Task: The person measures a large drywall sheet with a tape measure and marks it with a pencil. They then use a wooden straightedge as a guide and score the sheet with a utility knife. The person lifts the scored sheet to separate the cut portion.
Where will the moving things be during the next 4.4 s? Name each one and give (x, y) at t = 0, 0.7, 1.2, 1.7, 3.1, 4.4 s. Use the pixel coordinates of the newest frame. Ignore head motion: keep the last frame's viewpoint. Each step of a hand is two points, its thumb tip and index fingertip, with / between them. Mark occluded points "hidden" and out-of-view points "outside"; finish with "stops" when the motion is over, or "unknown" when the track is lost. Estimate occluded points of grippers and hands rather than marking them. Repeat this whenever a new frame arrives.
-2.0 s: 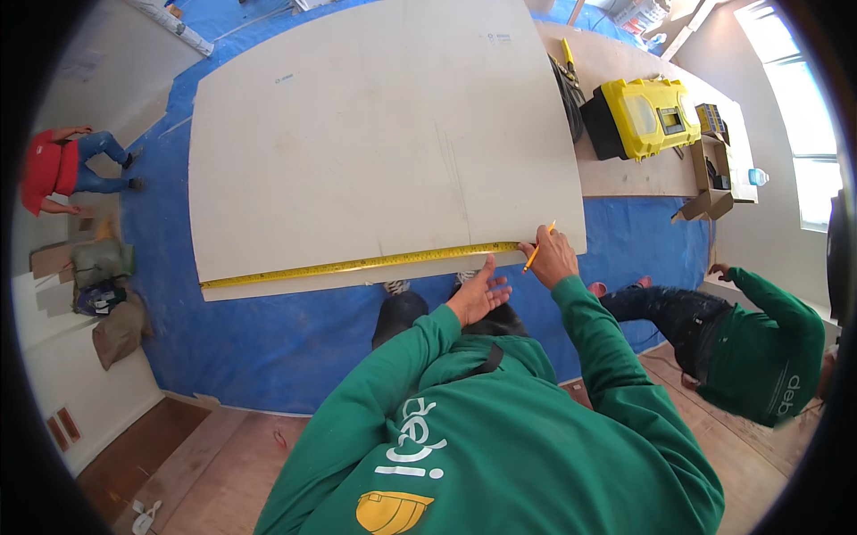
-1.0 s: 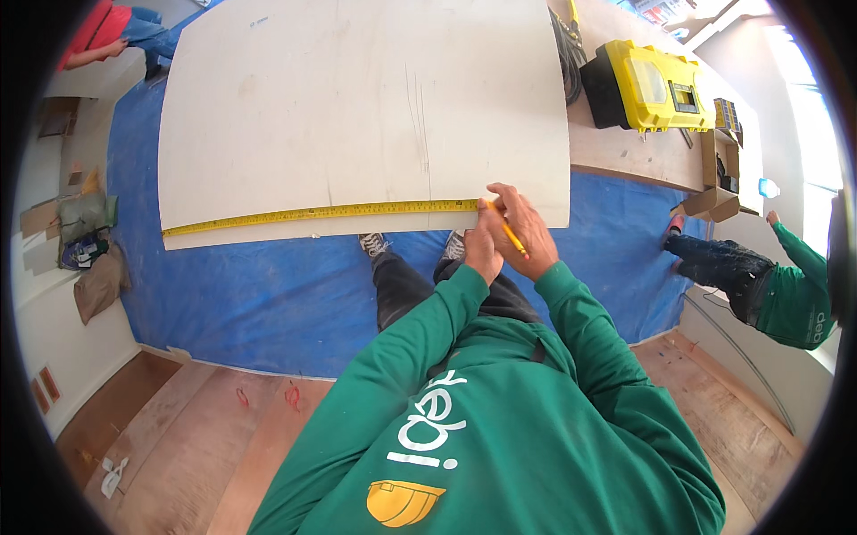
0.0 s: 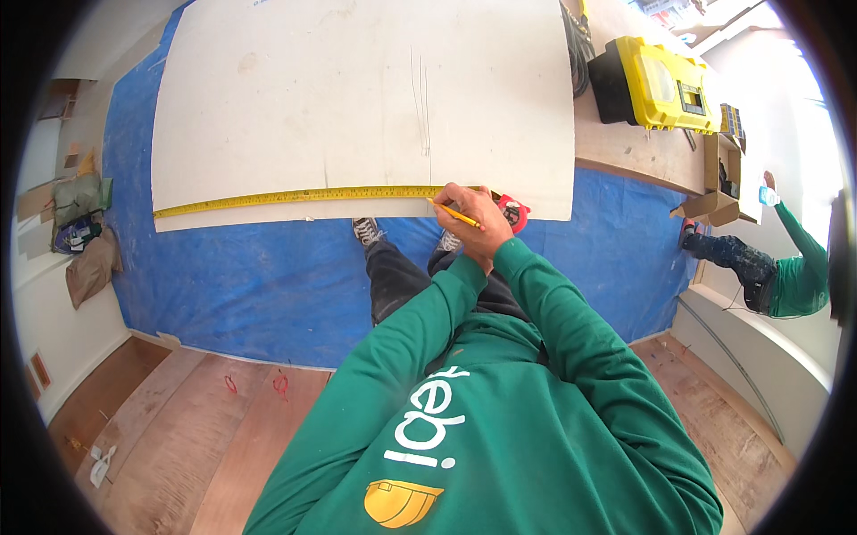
red tape measure with yellow blade: (512, 214) (515, 219) (515, 220) (504, 211) (334, 231) (625, 316)
yellow pencil: (455, 214) (460, 223) (459, 222) (512, 219) hidden (574, 366)
left hand: (477, 203)/(490, 199) (479, 207)/(494, 201) (481, 207)/(496, 200) (479, 195)/(498, 194) (344, 201)/(368, 213) (604, 295)/(601, 277)
right hand: (441, 212)/(446, 204) (445, 218)/(449, 211) (446, 218)/(448, 213) (495, 216)/(508, 194) (364, 228)/(377, 229) (573, 356)/(572, 351)

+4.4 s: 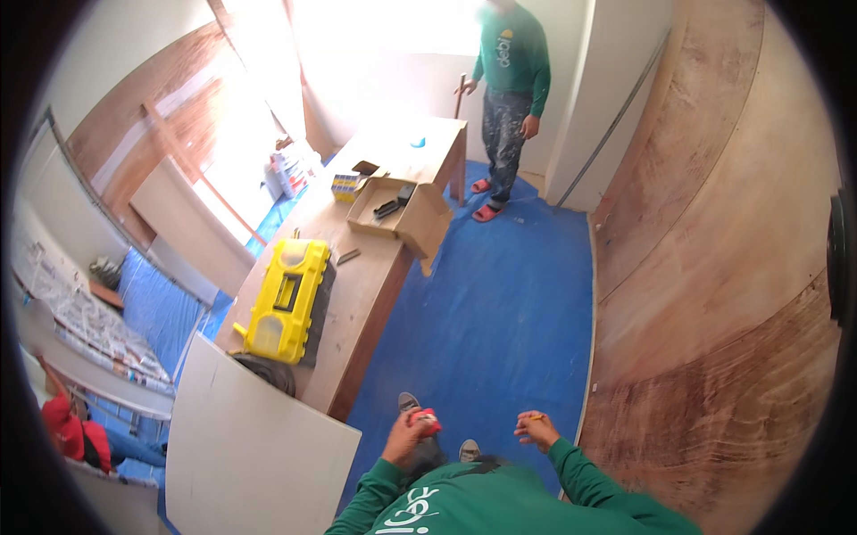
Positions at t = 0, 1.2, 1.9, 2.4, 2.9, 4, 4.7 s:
red tape measure with yellow blade: (426, 423) (372, 292) (362, 253) stops
yellow pencil: (533, 417) (525, 402) (527, 400) (385, 295) hidden hidden hidden
left hand: (427, 418)/(422, 408) (382, 294)/(381, 297) (386, 313)/(380, 307) (386, 277)/(388, 281) (331, 246)/(316, 252) (460, 119)/(451, 120) (436, 155)/(411, 155)
right hand: (519, 420)/(517, 417) (515, 401)/(510, 406) (511, 401)/(510, 409) (395, 309)/(404, 313) (479, 282)/(484, 289) (552, 209)/(552, 213) (524, 135)/(527, 139)

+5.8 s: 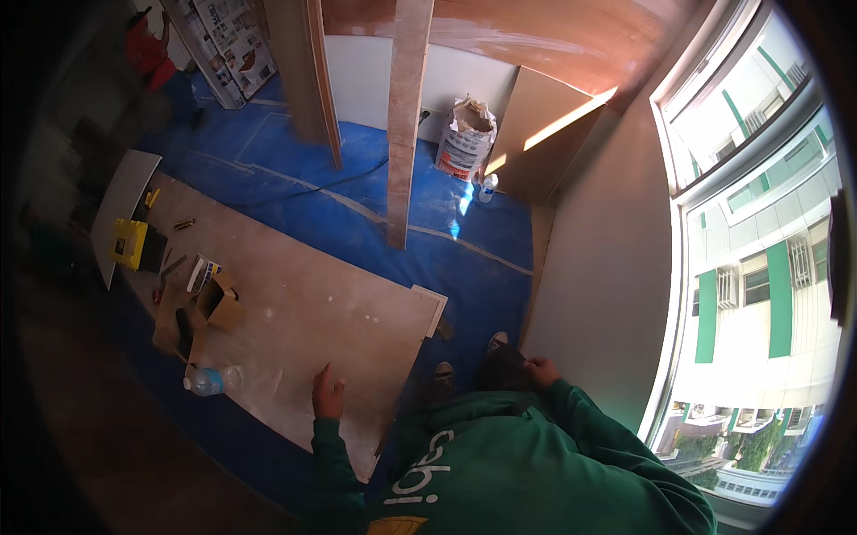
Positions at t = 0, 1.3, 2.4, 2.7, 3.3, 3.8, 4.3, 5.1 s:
long wooden straightedge: (325, 80) (325, 80) (344, 22) (334, 23) (202, 71) (127, 205) (132, 213) (156, 199)
left hand: (345, 385)/(328, 364) (405, 338)/(364, 342) (316, 281)/(320, 304) (234, 178)/(227, 191) (210, 82)/(204, 89) (91, 160)/(95, 163) (83, 212)/(86, 215) (133, 218)/(133, 222)
right hand: (524, 364)/(522, 365) (398, 181)/(399, 187) (336, 34)/(349, 33) (320, 45)/(327, 45) (222, 96)/(219, 100) (189, 143)/(191, 145) (202, 125)/(199, 125) (190, 113)/(190, 112)

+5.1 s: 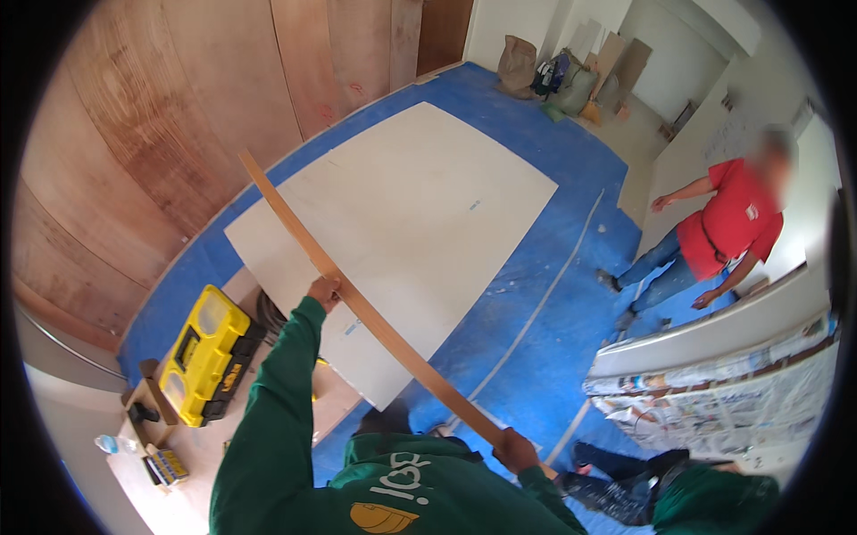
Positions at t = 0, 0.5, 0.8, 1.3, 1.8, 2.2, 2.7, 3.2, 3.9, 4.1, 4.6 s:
long wooden straightedge: (375, 325) (371, 281) (384, 283) (395, 295) (404, 297) (402, 292) (400, 293) (395, 299) (397, 304) (394, 303) (388, 305)
left hand: (339, 277)/(339, 273) (339, 261)/(330, 257) (345, 262)/(329, 255) (344, 266)/(321, 265) (348, 262)/(317, 256) (350, 261)/(319, 256) (351, 261)/(321, 257) (345, 264)/(315, 258) (344, 247)/(333, 255) (344, 247)/(332, 257) (338, 251)/(325, 263)
right hand: (493, 450)/(504, 439) (489, 414)/(500, 403) (487, 410)/(496, 399) (488, 407)/(495, 395) (489, 405)/(497, 393) (492, 402)/(499, 390) (491, 404)/(499, 391) (489, 404)/(498, 389) (447, 366)/(449, 341) stops

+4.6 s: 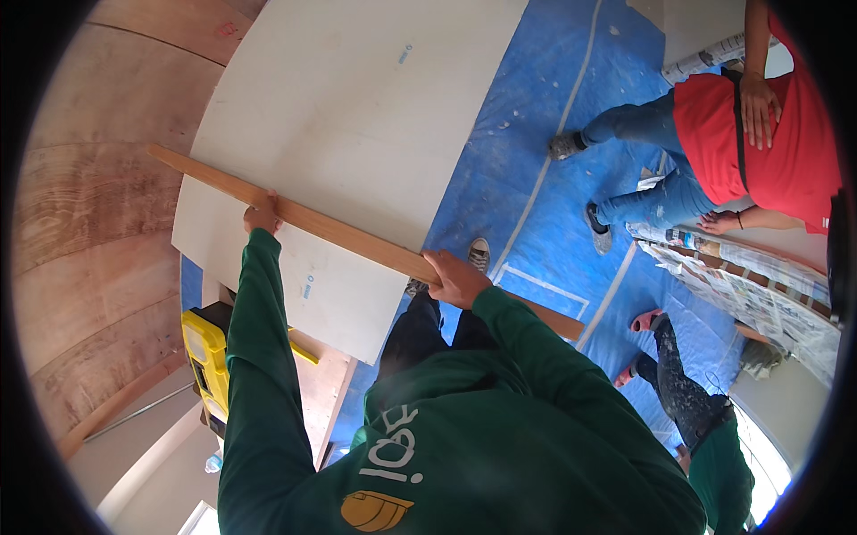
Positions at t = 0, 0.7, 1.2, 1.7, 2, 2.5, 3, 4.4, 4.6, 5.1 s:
long wooden straightedge: (341, 235) (313, 221) (298, 210) (297, 206) (291, 193) (284, 172) (212, 249) (262, 203) (251, 203) (239, 197)
yellow utility knife: hidden hidden (287, 428) (287, 428) (287, 428) (287, 428) (295, 421) (253, 180) (241, 175) (219, 161)
left hand: (273, 191)/(270, 207) (267, 187)/(241, 209) (271, 177)/(252, 192) (272, 194)/(249, 203) (330, 360)/(315, 355) (302, 426)/(316, 417) (294, 406)/(303, 407) (295, 215)/(248, 193) stops
right hand: (431, 290)/(426, 253) (415, 263)/(430, 263) (429, 260)/(442, 260) (439, 245)/(446, 247) (438, 234)/(442, 234) (432, 206)/(444, 180) (320, 322)/(315, 294) (285, 183)/(293, 183) (275, 176)/(286, 178) (243, 161)/(254, 154)

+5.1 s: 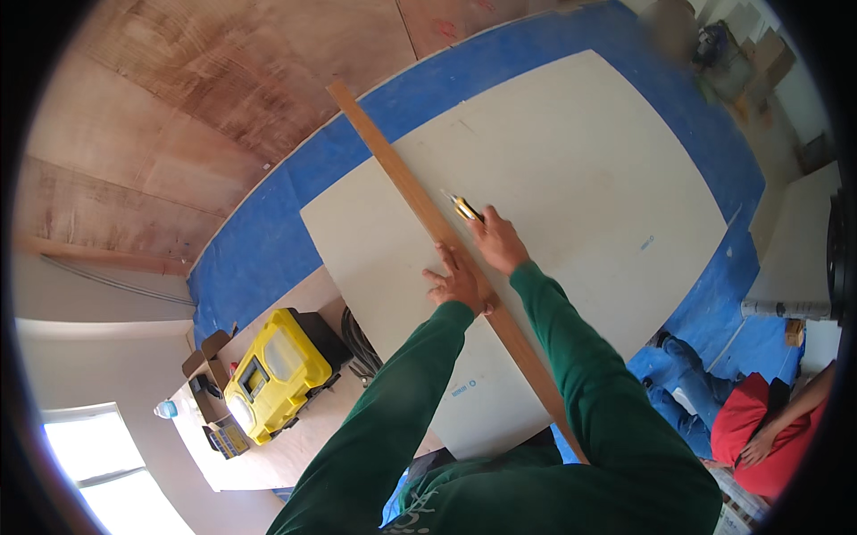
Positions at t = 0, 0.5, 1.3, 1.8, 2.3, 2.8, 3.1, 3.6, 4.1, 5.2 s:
long wooden straightedge: (466, 267) (462, 257) (461, 261) (460, 257) (452, 252) (458, 260) (468, 274) (491, 311) (505, 333) (489, 332)
yellow utility knife: (467, 211) (407, 147) (407, 154) (416, 145) (400, 150) (405, 156) (424, 184) (465, 243) (496, 289) (563, 367)
left hand: (487, 314)/(447, 249) (485, 314)/(446, 250) (484, 312)/(446, 251) (483, 313)/(446, 251) (482, 315)/(447, 253) (482, 314)/(447, 251) (481, 313)/(447, 249) (480, 305)/(449, 243) (476, 298)/(443, 238) (457, 286)/(426, 229)
right hand: (471, 219)/(480, 219) (408, 157)/(410, 144) (409, 165)/(411, 168) (418, 158)/(419, 155) (407, 163)/(407, 155) (409, 165)/(412, 166) (431, 193)/(434, 190) (470, 249)/(471, 235) (500, 297)/(503, 282) (548, 373)/(548, 354)

